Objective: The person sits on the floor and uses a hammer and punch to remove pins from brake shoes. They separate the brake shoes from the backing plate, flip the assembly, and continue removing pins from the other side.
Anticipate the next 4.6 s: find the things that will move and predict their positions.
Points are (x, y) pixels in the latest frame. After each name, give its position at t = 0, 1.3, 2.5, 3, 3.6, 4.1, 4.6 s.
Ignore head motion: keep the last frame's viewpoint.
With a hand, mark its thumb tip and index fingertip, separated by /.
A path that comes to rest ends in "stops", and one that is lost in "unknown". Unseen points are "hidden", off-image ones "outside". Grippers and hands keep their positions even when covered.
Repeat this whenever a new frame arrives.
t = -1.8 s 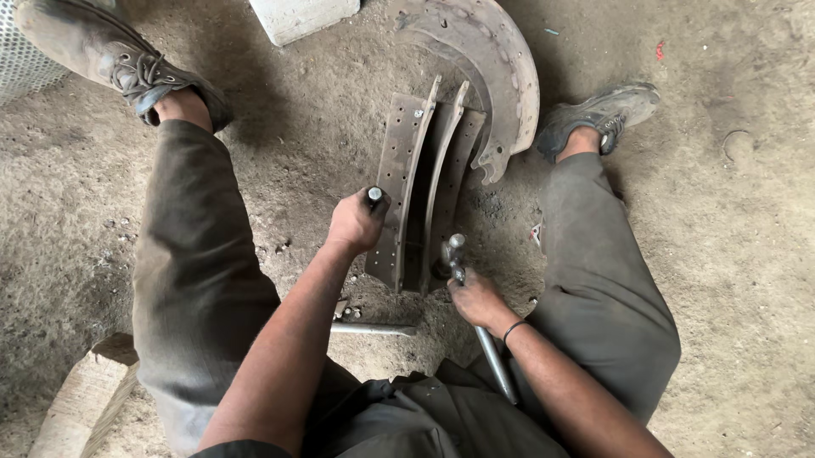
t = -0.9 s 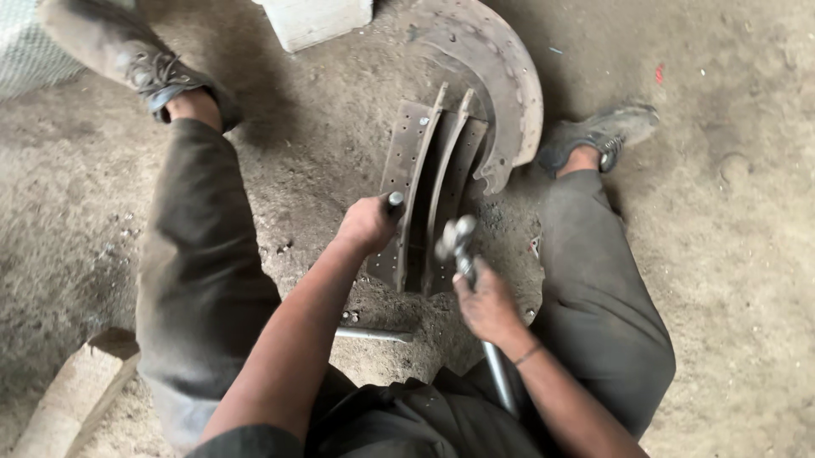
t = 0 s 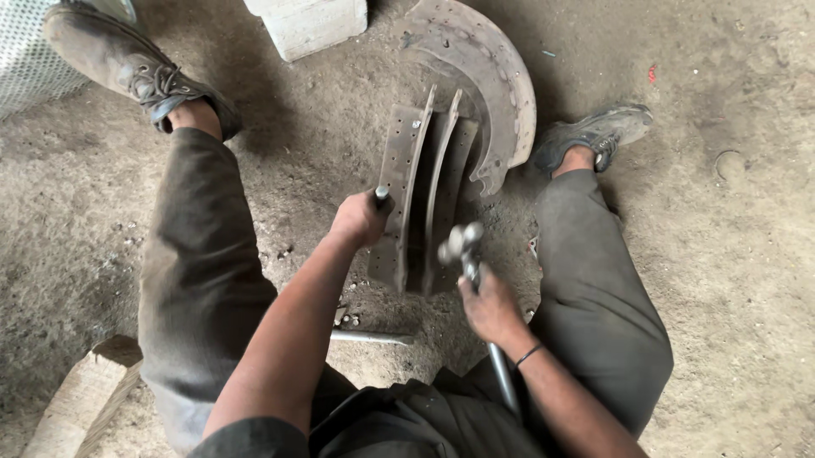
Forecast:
ball-peen hammer: (484, 312) (499, 320) (480, 293) (479, 293) (476, 293) (476, 289) (473, 298)
steel punch: (379, 204) (459, 227) (373, 261) (347, 290) (339, 295) (317, 321) (349, 307)
brown brake lining plate with rivets: hidden hidden (420, 264) (392, 279) (385, 280) (363, 283) (416, 224)
perforated steel brake shoe with two ribs: (423, 197) (423, 197) (446, 169) (436, 179) stops
left hand: (395, 199)/(385, 204) (469, 224)/(459, 231) (378, 229)/(380, 232) (362, 263)/(362, 254) (347, 261)/(347, 262) (330, 304)/(323, 302) (364, 269)/(364, 258)
right hand: (460, 278)/(470, 278) (486, 291)/(496, 290) (477, 305)/(479, 307) (477, 305)/(483, 310) (475, 307)/(480, 308) stops

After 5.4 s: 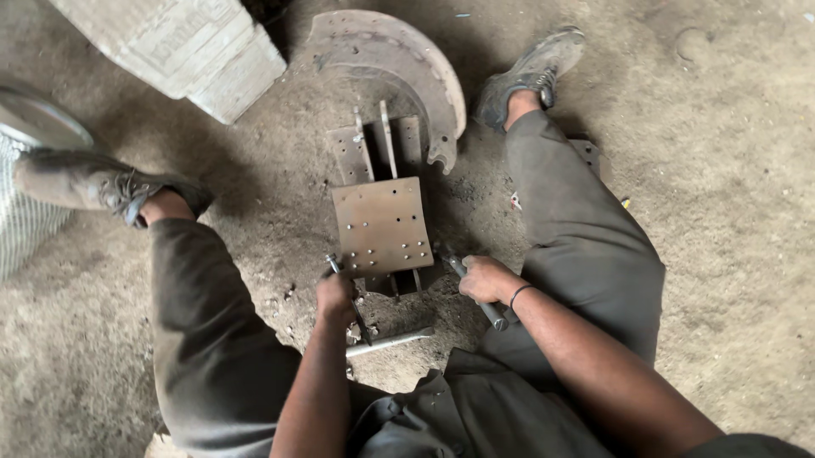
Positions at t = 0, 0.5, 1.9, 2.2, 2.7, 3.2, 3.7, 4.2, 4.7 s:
ball-peen hammer: (470, 285) (468, 284) (461, 292) (461, 289) (474, 292) (442, 281) (433, 263) (441, 287) (440, 281)
steel punch: (349, 299) (334, 316) (309, 318) stops
brown brake lining plate with rivets: (382, 226) (374, 229) (367, 237) (368, 241) (368, 248) (365, 248) (364, 248) (360, 244) (354, 250)
left hand: (350, 273)/(354, 266) (340, 273)/(344, 273) (342, 236)/(341, 241) (338, 241)/(340, 245) (342, 249)/(338, 260) (344, 249)/(335, 263) (346, 248)/(331, 262) (343, 249)/(332, 265) (339, 250)/(328, 264)
right hand: (477, 295)/(478, 295) (476, 293)/(480, 294) (456, 296)/(459, 287) (465, 296)/(461, 300) (460, 282)/(458, 288) (426, 281)/(430, 286) (424, 271)/(423, 272) (422, 274)/(436, 292) (420, 280)/(430, 289)

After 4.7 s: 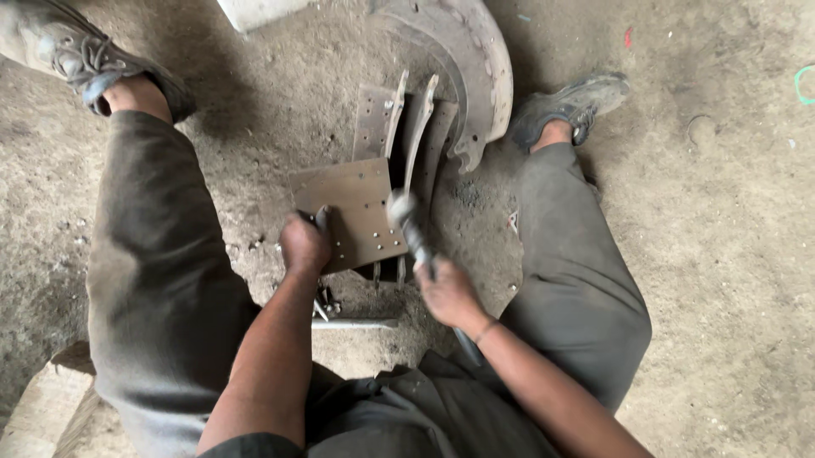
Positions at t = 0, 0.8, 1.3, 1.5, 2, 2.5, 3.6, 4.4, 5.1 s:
ball-peen hammer: (437, 274) (445, 271) (441, 277) (440, 279) (440, 281) (438, 277) (442, 276) (444, 274) (447, 257)
brown brake lining plate with rivets: (350, 214) (359, 215) (357, 221) (358, 222) (360, 241) (360, 241) (366, 237) (365, 228) (379, 249)
broken brown lining piece: hidden hidden (344, 184) (346, 184) (336, 193) (307, 174) (312, 192) stops
left hand: (329, 208)/(308, 218) (329, 209)/(305, 212) (326, 207)/(301, 206) (315, 202)/(308, 203) (297, 199)/(303, 202) (280, 196)/(288, 195) (316, 218)/(309, 215) (340, 238)/(330, 230) (361, 211)/(356, 218)
right hand: (418, 267)/(422, 279) (431, 261)/(438, 282) (421, 264)/(432, 284) (419, 264)/(433, 280) (418, 269)/(434, 280) (427, 283)/(423, 268) (422, 267)/(439, 276) (424, 266)/(439, 276) (435, 247)/(442, 265)

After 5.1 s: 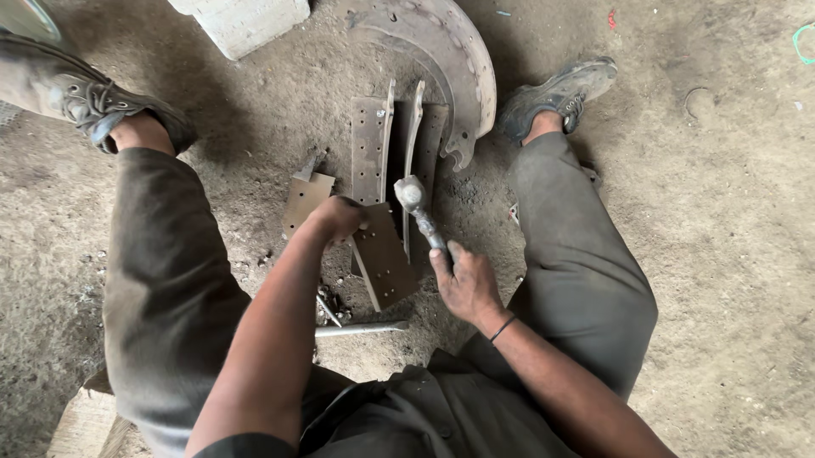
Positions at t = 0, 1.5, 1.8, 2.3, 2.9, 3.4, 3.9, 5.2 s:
ball-peen hammer: (446, 258) (455, 260) (448, 263) (458, 254) (450, 256) (455, 253) (468, 250) (466, 239)
brown brake lining plate with rivets: (382, 256) (405, 265) (406, 258) (406, 262) (404, 261) (406, 258) (400, 258) (364, 228)
left hand: (362, 220)/(359, 227) (384, 230)/(380, 237) (392, 230)/(387, 233) (382, 231)/(386, 232) (377, 234)/(382, 230) (378, 229)/(379, 225) (370, 240)/(366, 230) (342, 242)/(336, 243)
right hand: (432, 250)/(442, 266) (445, 251)/(455, 259) (434, 256)/(442, 270) (447, 246)/(455, 259) (436, 248)/(445, 256) (440, 241)/(451, 253) (455, 239)/(463, 258) (458, 253)/(449, 262)

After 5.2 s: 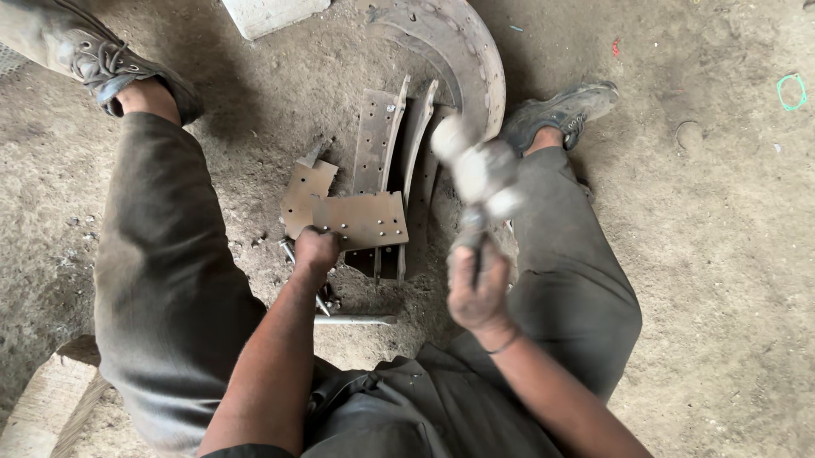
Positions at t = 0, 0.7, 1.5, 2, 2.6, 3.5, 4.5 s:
ball-peen hammer: (472, 235) (448, 244) (445, 262) (447, 259) (444, 260) (478, 213) (440, 268)
brown brake lining plate with rivets: (360, 220) (360, 212) (370, 215) (371, 216) (374, 215) (379, 213) (381, 217)
left hand: (337, 232)/(329, 233) (336, 224)/(331, 223) (345, 223)/(343, 226) (345, 223)/(345, 227) (348, 224)/(349, 227) stops
right hand: (465, 248)/(452, 257) (439, 246)/(444, 259) (435, 258)/(443, 274) (437, 257)/(442, 273) (434, 256)/(440, 275) (470, 235)/(459, 244) (425, 246)/(432, 262)

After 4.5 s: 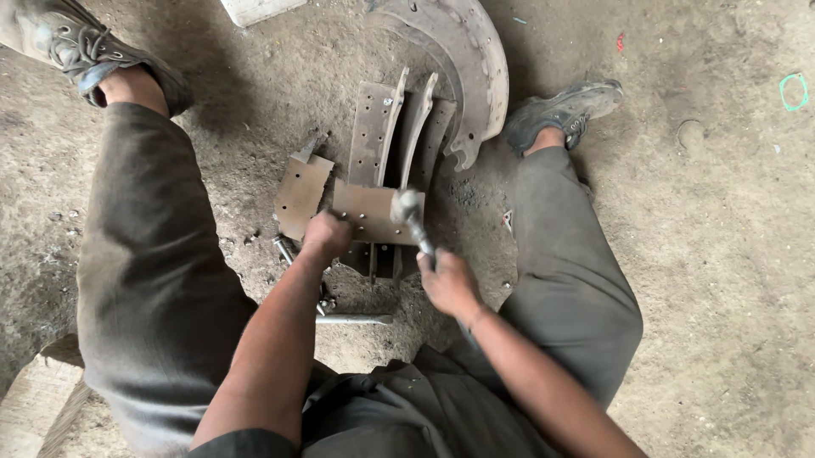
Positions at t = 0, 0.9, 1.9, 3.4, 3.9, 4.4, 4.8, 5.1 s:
brown brake lining plate with rivets: (376, 214) (369, 203) (368, 210) (372, 210) (371, 202) (364, 223) (369, 230) (370, 232)
left hand: (347, 223)/(342, 226) (343, 215)/(336, 216) (345, 222)/(337, 226) (347, 219)/(340, 216) (338, 208)/(343, 206) (357, 220)/(349, 221) (358, 233)/(359, 226) (359, 220)/(353, 220)
right hand: (422, 245)/(429, 261) (434, 243)/(444, 257) (420, 256)/(431, 272) (422, 253)/(437, 271) (433, 252)/(447, 273) (421, 262)/(435, 277) (430, 260)/(447, 275) (420, 263)/(431, 281)

